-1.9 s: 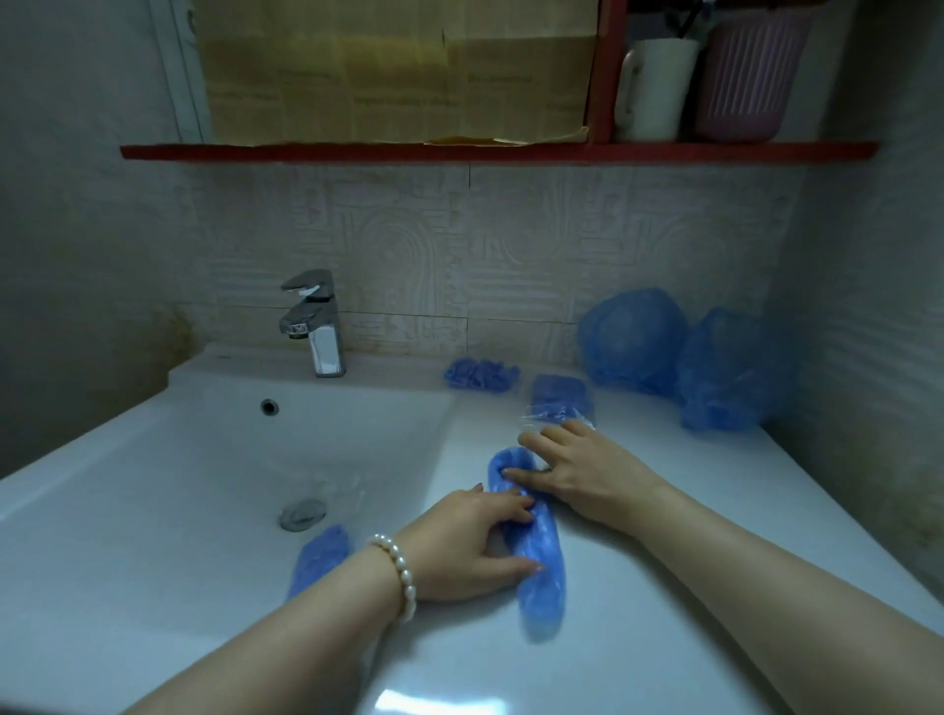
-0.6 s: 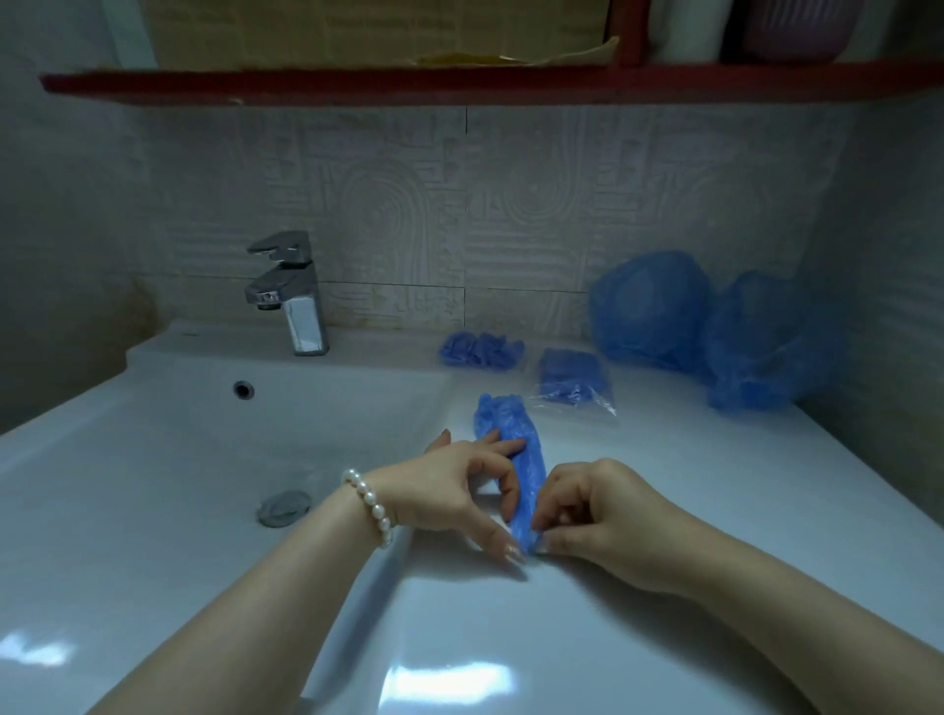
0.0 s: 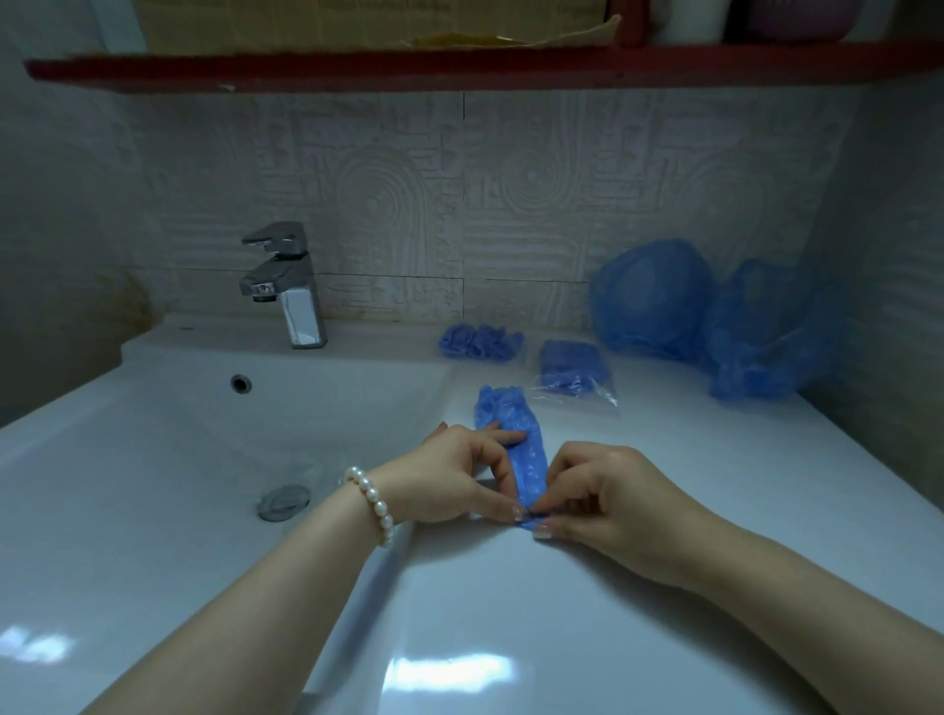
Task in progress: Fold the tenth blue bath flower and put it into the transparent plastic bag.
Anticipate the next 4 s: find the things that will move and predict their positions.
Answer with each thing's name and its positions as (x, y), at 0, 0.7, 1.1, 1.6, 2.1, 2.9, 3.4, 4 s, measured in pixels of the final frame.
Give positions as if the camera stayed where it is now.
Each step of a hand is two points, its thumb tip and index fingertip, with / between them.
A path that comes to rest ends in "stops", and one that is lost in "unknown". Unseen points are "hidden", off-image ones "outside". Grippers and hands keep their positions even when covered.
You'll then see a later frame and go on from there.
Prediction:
blue plastic shower cap: (518, 454) (520, 441) (516, 434) (521, 436) (522, 436) (529, 437) (531, 435) (538, 442)
left hand: (521, 522)/(513, 510) (525, 498)/(520, 503) (516, 492)/(511, 498) (535, 496)/(529, 493) (537, 500)/(528, 494) (520, 480)/(525, 487) (525, 481)/(529, 485) (540, 482)/(534, 479)
right hand: (529, 533)/(518, 514) (523, 500)/(528, 494) (519, 472)/(528, 479) (522, 464)/(534, 482) (528, 458)/(539, 477) (521, 487)/(529, 479) (514, 490)/(528, 482) (527, 495)/(538, 481)

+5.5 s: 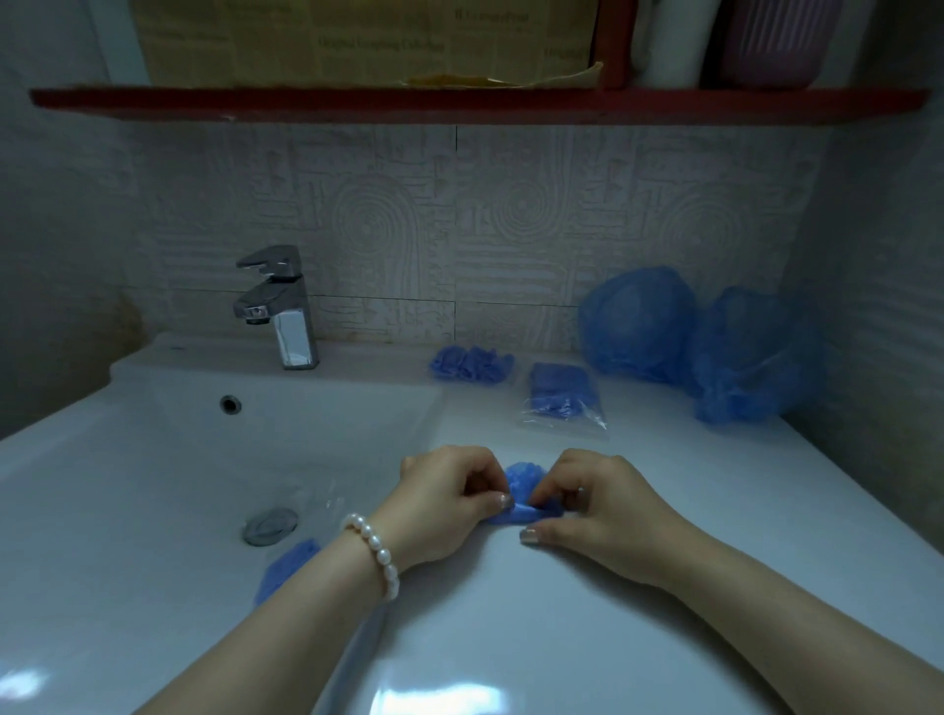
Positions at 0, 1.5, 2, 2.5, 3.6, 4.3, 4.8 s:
blue plastic shower cap: (524, 495) (515, 511) (449, 431) (368, 394) (377, 437) (549, 371) (634, 372)
transparent plastic bag: (302, 494) (302, 494) hidden hidden (274, 516) (414, 295) (471, 354)
clear bag of folded blue caps: (288, 569) (288, 569) (288, 569) (288, 569) (288, 569) (449, 390) (563, 423)
left hand: (513, 494)/(507, 500) (520, 518)/(511, 497) (442, 436)/(434, 465) (369, 402)/(374, 413) (335, 527)/(309, 512) (423, 312)/(422, 310) (458, 359)/(460, 363)
right hand: (516, 527)/(521, 507) (520, 496)/(507, 506) (436, 403)/(449, 428) (370, 388)/(365, 395) (385, 416)/(393, 439) (562, 353)/(552, 386) (643, 373)/(629, 382)

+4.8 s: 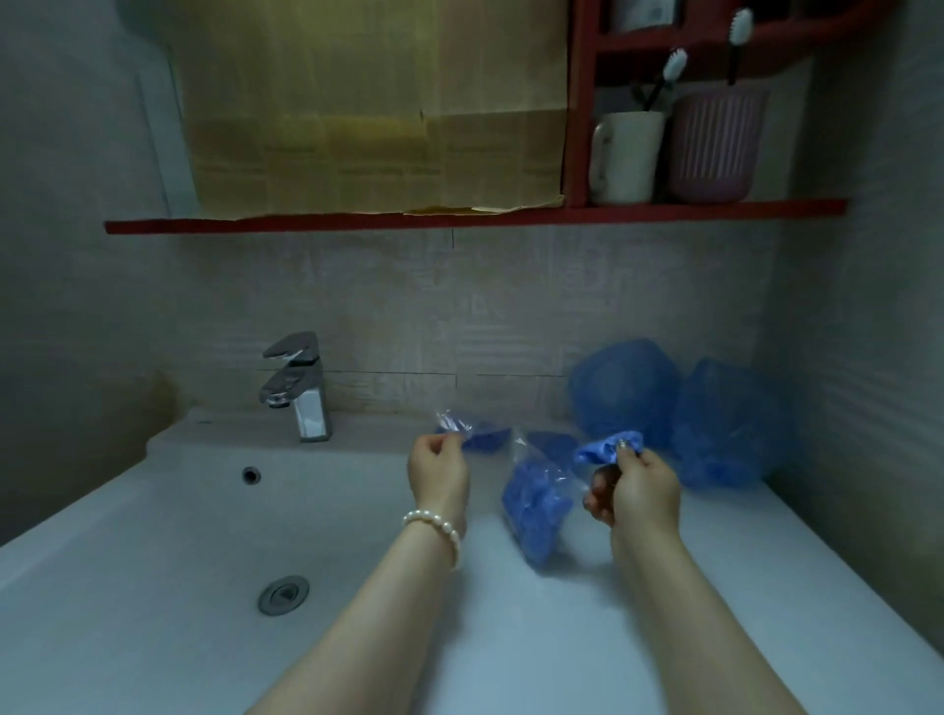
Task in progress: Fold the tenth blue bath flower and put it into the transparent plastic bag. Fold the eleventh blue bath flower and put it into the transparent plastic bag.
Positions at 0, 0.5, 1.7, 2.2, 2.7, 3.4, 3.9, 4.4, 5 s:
blue plastic shower cap: (608, 448) (562, 479) (531, 461) (533, 465) (491, 469) (437, 453) (492, 491) (479, 504) (508, 491)
transparent plastic bag: (465, 432) (483, 468) (502, 479) (495, 458) (466, 452) (465, 484) (501, 563) (497, 549) (508, 534)
clear bag of folded blue caps: (537, 504) (575, 505) stops
left hand: (454, 436)/(455, 440) (471, 481)/(472, 478) (517, 493)/(509, 499) (543, 515)/(543, 513) (491, 458)/(500, 441) (450, 468)/(465, 457) (509, 533)/(502, 492) (507, 512)/(440, 442) (543, 560)/(523, 473)
right hand: (618, 449)/(603, 458) (566, 473)/(557, 478) (546, 448)/(535, 466) (535, 457)/(535, 470) (492, 458)/(512, 479) (481, 492)/(488, 517) (515, 462)/(525, 491) (551, 511)/(558, 502) (663, 478)/(680, 466)

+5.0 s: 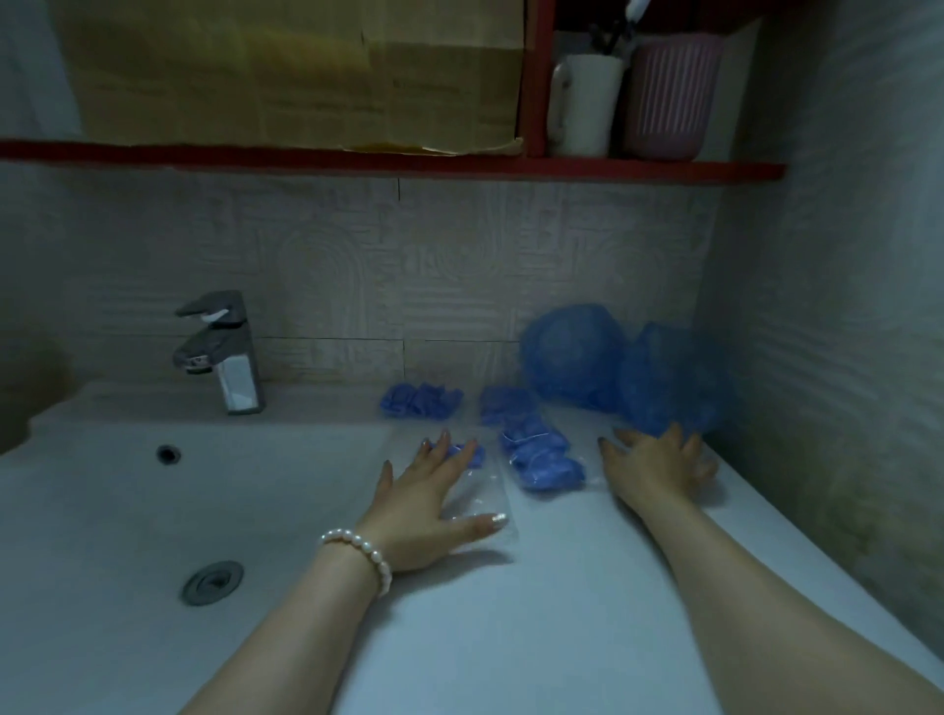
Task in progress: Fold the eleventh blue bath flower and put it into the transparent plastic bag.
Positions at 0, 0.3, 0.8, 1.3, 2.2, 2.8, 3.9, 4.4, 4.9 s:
blue plastic shower cap: (676, 380) (613, 370) (488, 430) (459, 442) (476, 418) (467, 472) (490, 575) (490, 630) (468, 639)
left hand: (502, 521)/(478, 437) (456, 434)/(448, 417) (448, 429)/(364, 381) (481, 471)/(439, 422) (380, 443)/(382, 437) (310, 388)/(315, 385) (396, 636)/(393, 629) (550, 696)/(541, 698) (531, 622)/(530, 588)
right hand: (613, 438)/(628, 426) (580, 380)/(568, 367) (560, 403)/(565, 365) (482, 457)/(520, 384) (545, 446)/(578, 440) (613, 374)/(597, 381) (610, 548)/(640, 563) (595, 610)/(609, 606) (563, 577)/(603, 587)

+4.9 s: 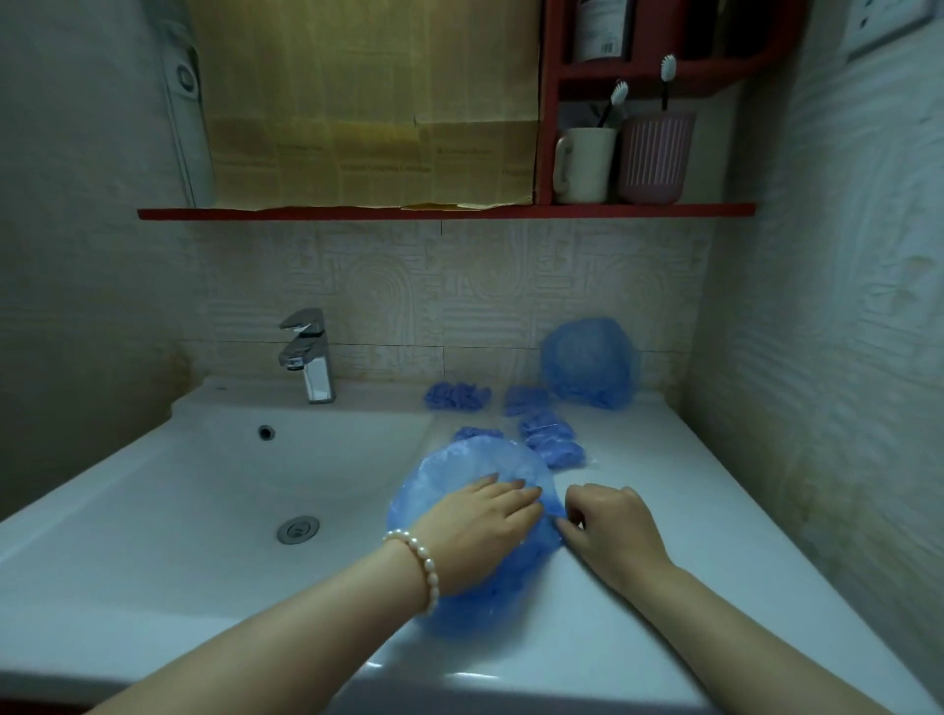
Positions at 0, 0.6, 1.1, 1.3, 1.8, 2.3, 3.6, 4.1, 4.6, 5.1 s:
blue plastic shower cap: (475, 531) (489, 549) (481, 544) (489, 545) (481, 535) (493, 546) (505, 575) (511, 579) (507, 580) (503, 579)
left hand: (522, 537)/(526, 523) (569, 573)/(546, 535) (534, 529)/(518, 544) (562, 558)/(536, 582) (555, 583)/(543, 524) (531, 580)/(531, 586) (459, 580)/(462, 524) (549, 522)/(545, 486) (534, 650)/(508, 522) (496, 555)/(502, 498)
right hand: (553, 521)/(579, 524) (555, 493)/(582, 513) (558, 492)/(584, 518) (560, 491)/(582, 516) (537, 533)/(515, 533) (517, 537)/(515, 522) (527, 617)/(519, 511) (525, 616)/(512, 515) (528, 623)/(515, 514) outside/(507, 552)

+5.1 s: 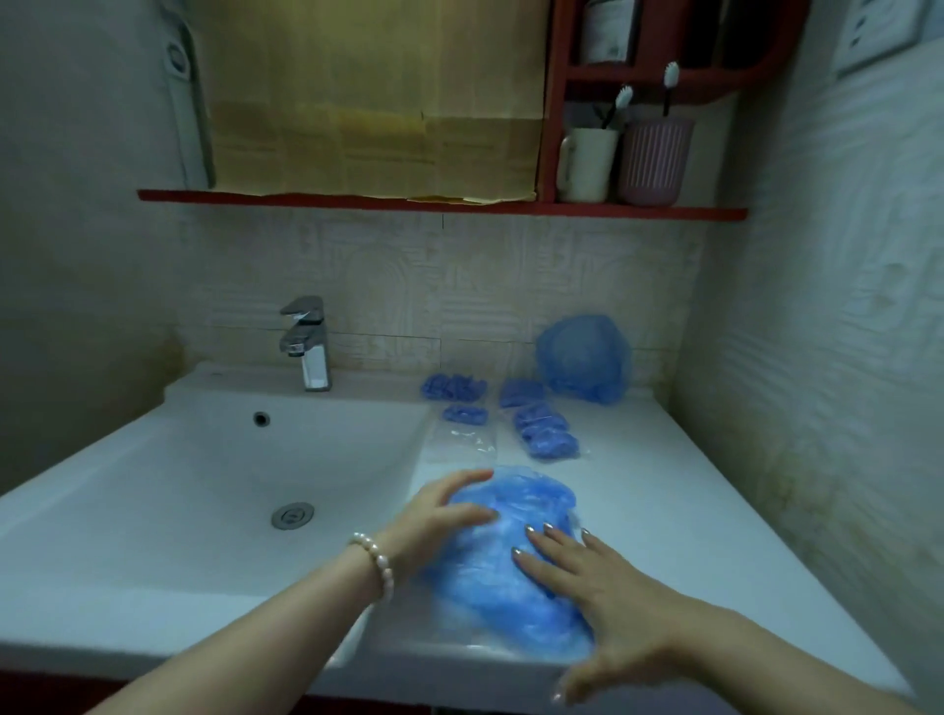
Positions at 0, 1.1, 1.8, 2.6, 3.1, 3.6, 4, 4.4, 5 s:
blue plastic shower cap: (506, 557) (505, 519) (495, 533) (494, 518) (505, 520) (507, 522) (505, 524) (506, 525) (507, 547)
left hand: (501, 534)/(503, 483) (458, 473)/(440, 497) (513, 511)/(489, 505) (496, 513)/(477, 541) (487, 519)/(454, 518) (496, 518)/(496, 485) (478, 511)/(513, 513) (505, 517)/(510, 525) (506, 487)/(513, 482)
right hand: (556, 695)/(508, 533) (576, 483)/(567, 482) (545, 536)/(560, 516) (555, 530)/(561, 547) (543, 524)/(575, 516) (551, 530)/(526, 490) (562, 520)/(522, 489) (553, 507)/(538, 503) (565, 487)/(522, 474)

